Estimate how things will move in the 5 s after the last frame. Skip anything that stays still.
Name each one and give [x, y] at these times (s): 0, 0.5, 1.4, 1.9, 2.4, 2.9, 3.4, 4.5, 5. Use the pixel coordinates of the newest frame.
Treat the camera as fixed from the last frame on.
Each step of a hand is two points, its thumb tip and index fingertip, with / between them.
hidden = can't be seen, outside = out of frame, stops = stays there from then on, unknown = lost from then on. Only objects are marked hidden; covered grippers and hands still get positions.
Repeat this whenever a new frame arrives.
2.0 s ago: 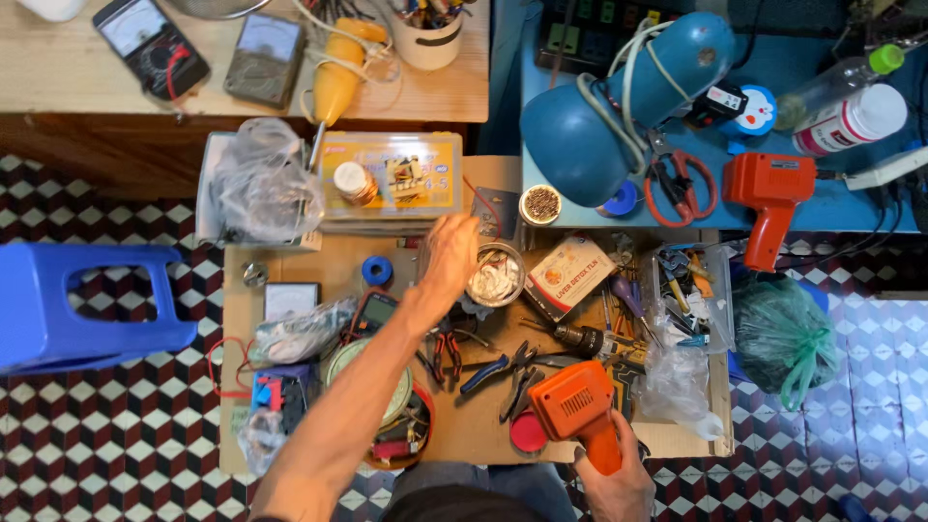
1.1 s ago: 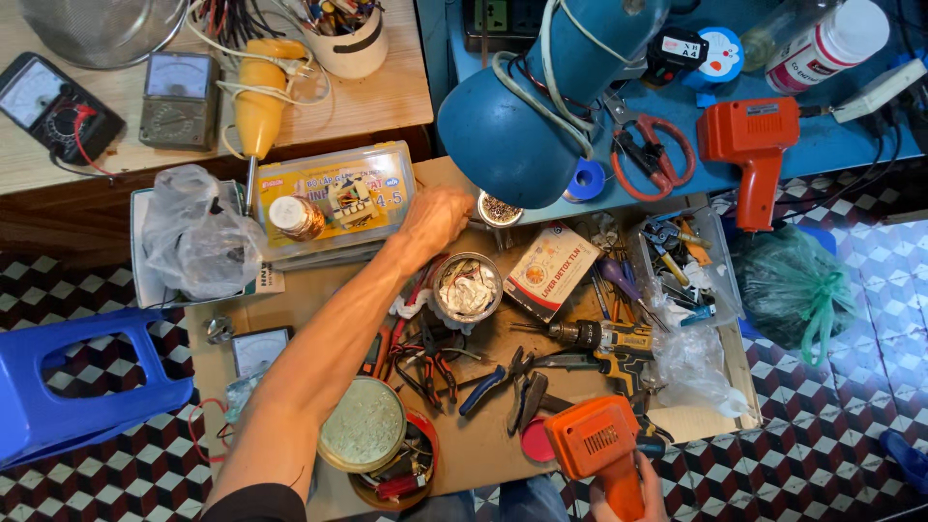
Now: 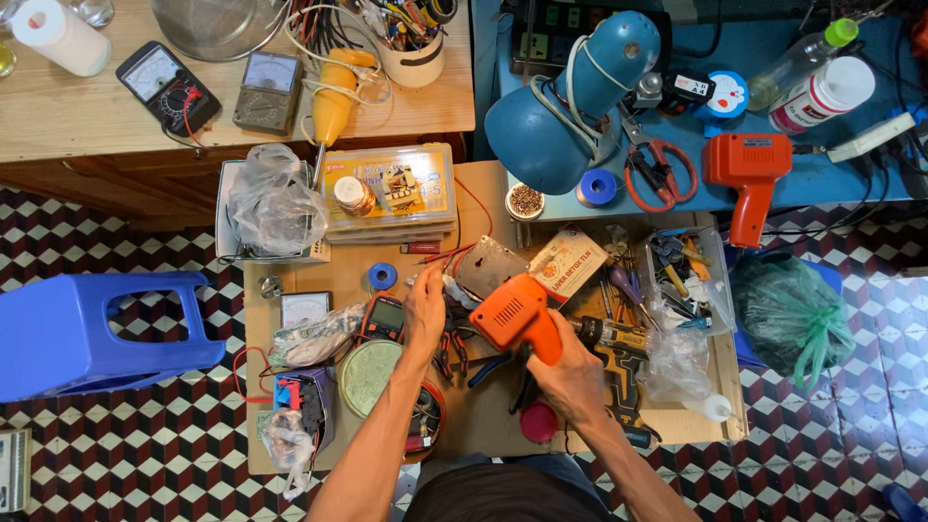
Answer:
orange soldering gun: [516, 315] [494, 278] [490, 279] [494, 275] [495, 285] [484, 288] [480, 316] [481, 311] [490, 308]
purple-handled screwdriver: [625, 287] [625, 287] [625, 287] [625, 287] [625, 287] [636, 276] [648, 263] [587, 315] [557, 274]
left hand: [436, 271]/[439, 263] [502, 305]/[458, 239] [485, 306]/[468, 250] [496, 284]/[475, 226] [526, 269]/[501, 255] [505, 268]/[480, 248] [485, 273]/[468, 270] [501, 252]/[505, 253] [498, 259]/[498, 256]
right hand: [531, 351]/[553, 307] [500, 318]/[531, 285] [526, 274]/[521, 257] [552, 323]/[557, 301] [609, 361]/[607, 352] [615, 280]/[621, 260] [637, 267]/[655, 244] [595, 340]/[594, 309] [555, 286]/[559, 264]

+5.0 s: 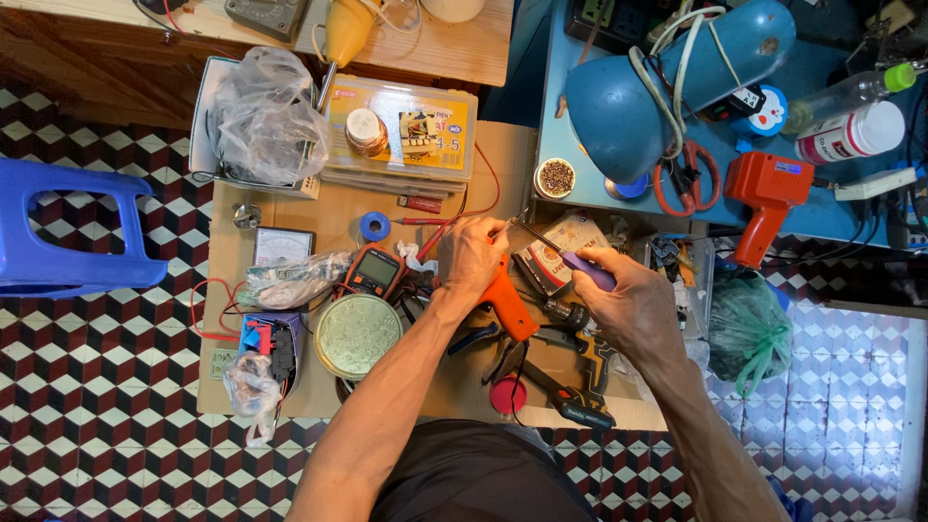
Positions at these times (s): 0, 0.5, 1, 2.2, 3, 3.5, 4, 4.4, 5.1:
orange soldering gun: [489, 281] [491, 282] [486, 291] [476, 289] stops
purple-handled screwdriver: [577, 262] [577, 263] [575, 237] [575, 257] [568, 256] [575, 254] [571, 252] [556, 246] [574, 248]
left hand: [507, 233]/[506, 230] [507, 233]/[507, 225] [525, 235]/[518, 228] [538, 254]/[533, 252] [532, 254]/[531, 249] [537, 255]/[532, 253] [542, 256]/[537, 251] [539, 255]/[534, 250] [531, 253]/[526, 246]
right hand: [577, 276]/[581, 253] [577, 276]/[581, 254] [571, 234]/[597, 253] [606, 259]/[616, 265] [572, 260]/[588, 271] [577, 255]/[607, 266] [590, 254]/[607, 252] [547, 239]/[567, 227] [581, 272]/[579, 257]

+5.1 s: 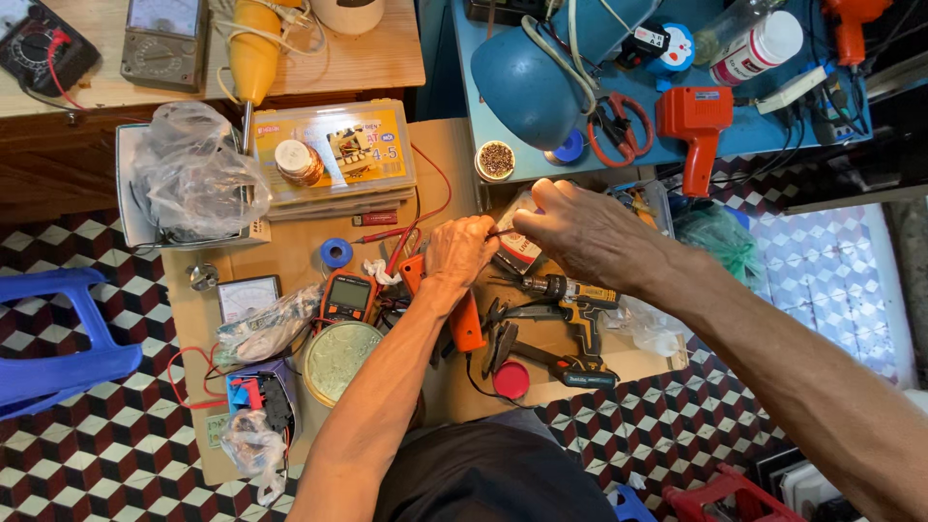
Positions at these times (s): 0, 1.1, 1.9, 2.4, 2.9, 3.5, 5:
purple-handled screwdriver: [528, 222] [515, 227] [523, 221] [531, 217] [611, 235] [586, 311] [504, 318]
left hand: [494, 238]/[488, 233] [493, 239]/[486, 230] [495, 240]/[491, 230] [496, 238]/[491, 230] [499, 229]/[493, 224] [517, 147]/[513, 132] [419, 292]/[453, 237]
right hand: [540, 243]/[534, 229] [523, 238]/[499, 218] [527, 223]/[514, 197] [526, 219]/[536, 203] [648, 252]/[650, 235] [597, 340]/[578, 317] [478, 307]/[468, 299]

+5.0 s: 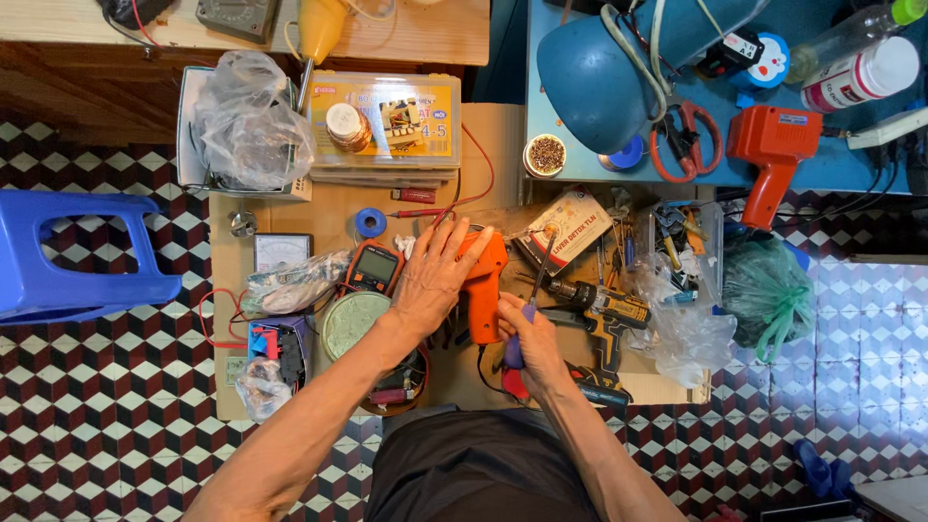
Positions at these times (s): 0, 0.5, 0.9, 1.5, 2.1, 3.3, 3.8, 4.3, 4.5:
orange soldering gun: [480, 268] [480, 271] [465, 300] [491, 311] [488, 308] [496, 320] [499, 320] [490, 324] [484, 335]
purple-handled screwdriver: [525, 318] [529, 317] [578, 293] [574, 263] [570, 262] [591, 267] [589, 269] [574, 347] [522, 355]
left hand: [444, 276]/[487, 227] [457, 297]/[478, 222] [484, 339]/[470, 266] [511, 347]/[479, 275] [512, 346]/[506, 307] [469, 316]/[529, 318] [506, 345]/[517, 329] [512, 349]/[469, 281] [509, 362]/[465, 297]
right hand: [500, 302]/[491, 291] [500, 314]/[486, 304] [551, 274]/[542, 259] [546, 254]/[541, 247] [541, 253]/[539, 250] [574, 251]/[564, 250] [563, 259]/[555, 255] [546, 345]/[532, 314] [508, 390]/[511, 326]

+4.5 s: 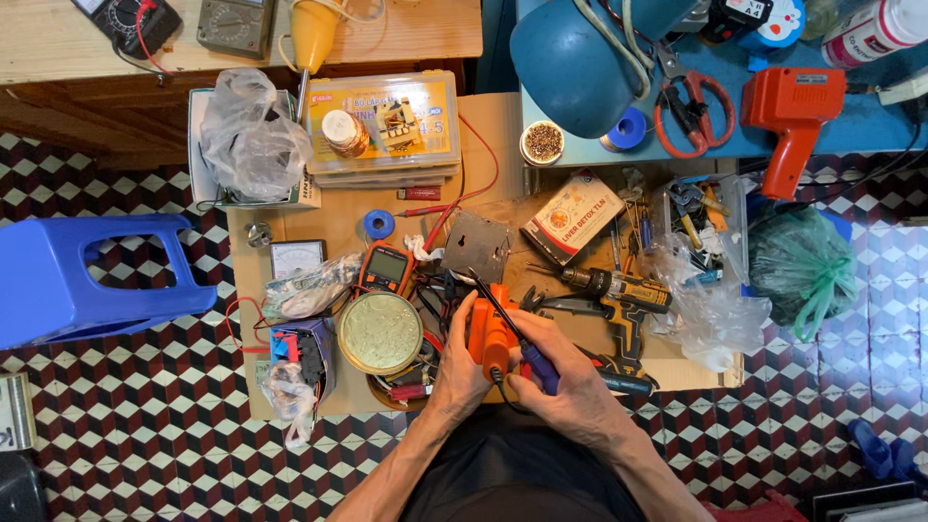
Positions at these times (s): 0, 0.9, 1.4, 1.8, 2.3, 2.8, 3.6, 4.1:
orange soldering gun: [490, 329] [482, 380] [491, 413] [497, 412] [494, 410] [492, 410] [500, 414] [501, 414]
purple-handled screwdriver: [526, 348] [502, 422] [586, 372] [594, 367] [596, 349] [600, 353] [606, 366] [608, 367]
left hand: [520, 355]/[473, 292] [456, 342]/[473, 310] [494, 332]/[505, 320] [504, 333]/[518, 323] [507, 330]/[520, 321] [510, 333]/[523, 323] [523, 338]/[537, 330] [524, 338]/[539, 333]
right hand: [515, 383]/[513, 319] [475, 452]/[467, 391] [596, 390]/[577, 367] [594, 381]/[578, 354] [606, 370]/[586, 342] [605, 368]/[591, 341] [610, 379]/[595, 365] [610, 377]/[598, 364]

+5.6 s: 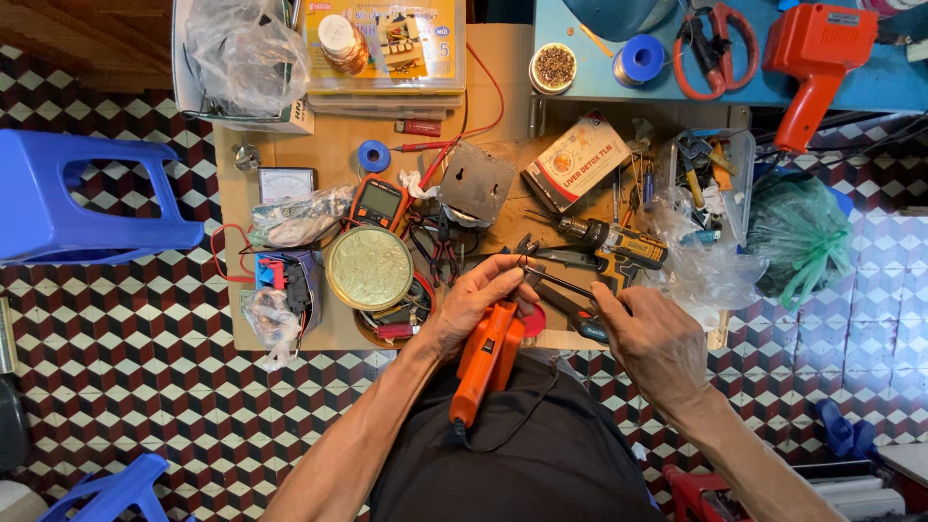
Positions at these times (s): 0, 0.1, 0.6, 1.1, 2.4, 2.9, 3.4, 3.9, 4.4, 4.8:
orange soldering gun: [486, 355] [487, 355] [490, 359] [493, 361] [482, 327] [479, 244] [477, 216] [483, 217] stops
purple-handled screwdriver: [597, 296] [595, 296] [597, 299] [598, 300] [595, 174] [575, 171] stops
left hand: [513, 273]/[531, 266] [513, 274]/[530, 267] [517, 277]/[537, 263] [519, 279]/[539, 267] [473, 260]/[492, 282] [469, 172]/[480, 189] [499, 154]/[484, 168] [500, 161]/[484, 182] [504, 157]/[493, 172] [506, 157]/[495, 167]
right hand: [603, 311]/[596, 288] [601, 312]/[594, 287] [602, 314]/[598, 287] [601, 314]/[602, 298] [591, 178]/[596, 175] [591, 106]/[593, 98] [580, 33]/[577, 26] [614, 123]/[612, 128] [532, 151]/[528, 150] [523, 148]/[518, 145]

